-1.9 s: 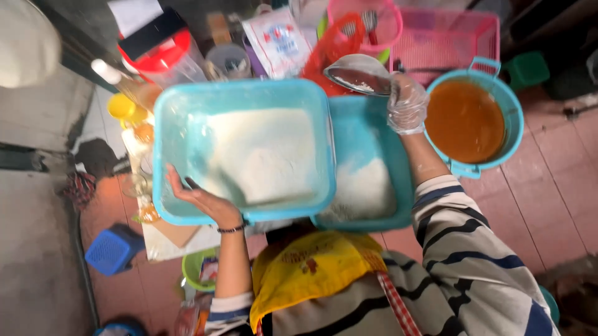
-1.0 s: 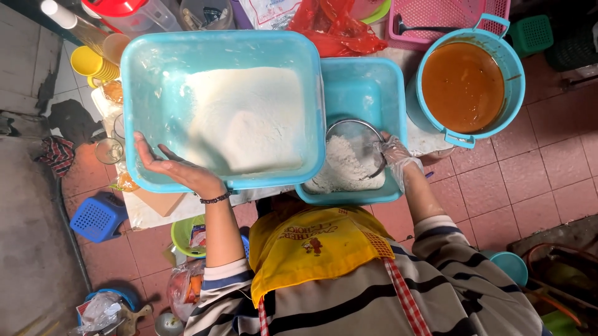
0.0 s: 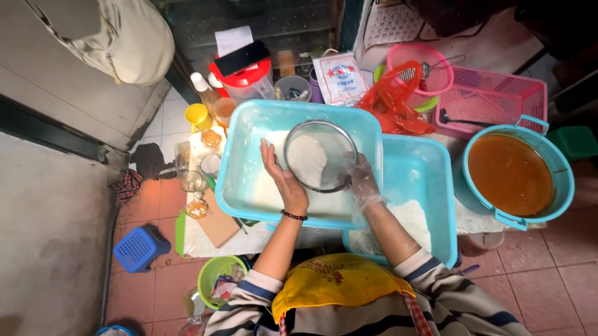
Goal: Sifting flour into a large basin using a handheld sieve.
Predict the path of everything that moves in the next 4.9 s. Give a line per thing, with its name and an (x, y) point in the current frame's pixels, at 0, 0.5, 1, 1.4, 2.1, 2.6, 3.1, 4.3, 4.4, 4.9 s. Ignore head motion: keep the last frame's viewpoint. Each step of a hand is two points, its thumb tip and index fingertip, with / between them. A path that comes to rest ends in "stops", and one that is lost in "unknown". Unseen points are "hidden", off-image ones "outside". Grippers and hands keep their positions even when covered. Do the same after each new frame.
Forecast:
round metal sieve: (320, 156) (321, 169) (329, 159) (327, 162) (332, 160) (322, 172) (332, 159) (326, 162) (325, 170) (324, 171)
left hand: (284, 173)/(273, 146) (278, 173)/(269, 151) (275, 173)/(265, 152) (274, 173)/(264, 154) (271, 174)/(262, 156) stops
right hand: (338, 171)/(344, 159) (349, 170)/(356, 156) (356, 170)/(354, 152) (355, 169)/(357, 150) (359, 170)/(359, 150) (357, 167)/(359, 145) (358, 169)/(359, 149) (359, 166)/(356, 145) (359, 170)/(355, 149) (358, 168)/(356, 151)

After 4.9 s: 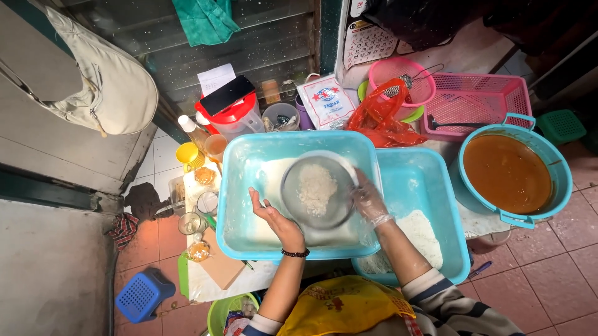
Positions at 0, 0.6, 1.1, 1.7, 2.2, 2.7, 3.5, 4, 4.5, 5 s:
round metal sieve: (319, 190) (317, 194) (321, 186) (322, 181) (314, 192) (318, 177) (321, 164) (403, 96) (401, 79) (379, 101)
left hand: (265, 205)/(255, 190) (265, 205)/(255, 190) (263, 203)/(254, 189) (266, 200)/(254, 187) (266, 198)/(254, 186) (263, 197)/(250, 186) (276, 198)/(255, 189) (282, 203)/(271, 195) stops
right hand: (352, 183)/(347, 166) (349, 183)/(347, 168) (349, 184)/(345, 167) (354, 183)/(345, 164) (352, 183)/(343, 164) (348, 178)/(344, 158) (353, 164)/(346, 152) (430, 97)/(429, 87) (428, 80)/(428, 68) (407, 105)/(400, 101)

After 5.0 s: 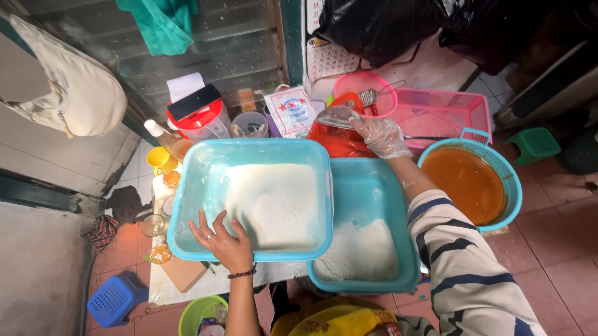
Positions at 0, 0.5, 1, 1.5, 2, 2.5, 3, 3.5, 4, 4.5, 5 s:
round metal sieve: (338, 119) (364, 210) (347, 249) (382, 220) (290, 191) (270, 188) (273, 183) (262, 205) (260, 208) (265, 193) (263, 210)
left hand: (233, 221)/(225, 213) (232, 219)/(226, 212) (232, 221)/(227, 214) (233, 220)/(221, 210) (217, 224)/(202, 197) (220, 218)/(204, 195) (225, 221)/(207, 198) (223, 226)/(199, 205) (216, 227)/(194, 207) stops
right hand: (365, 125)/(358, 120) (377, 210)/(378, 205) (367, 243)/(376, 246) (401, 218)/(404, 218) (316, 184)/(322, 186) (298, 180)/(299, 179) (293, 184)/(301, 178) (286, 187)/(283, 185) (285, 182)/(292, 178) (287, 185)/(291, 182) (283, 192)/(286, 193)

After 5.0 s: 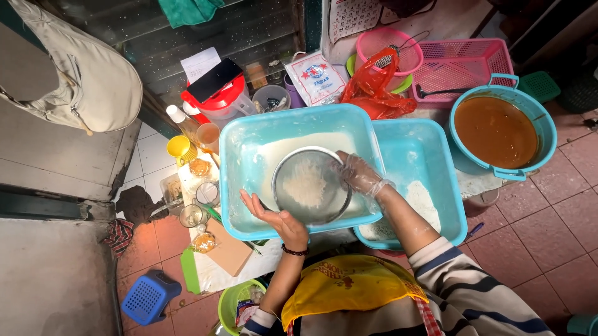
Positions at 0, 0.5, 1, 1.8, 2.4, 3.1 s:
round metal sieve: (312, 185) (306, 170) (305, 188) (314, 190) (319, 185) (386, 67)
left hand: (284, 209)/(254, 191) (274, 207)/(247, 187) (265, 207)/(245, 184) (278, 210)/(251, 189) (288, 211)/(255, 189) (288, 213)/(257, 194)
right hand: (332, 163)/(332, 165) (325, 162)/(330, 160) (327, 169)/(329, 157) (328, 164)/(325, 162) (343, 154)/(337, 140) (413, 56)/(409, 50)

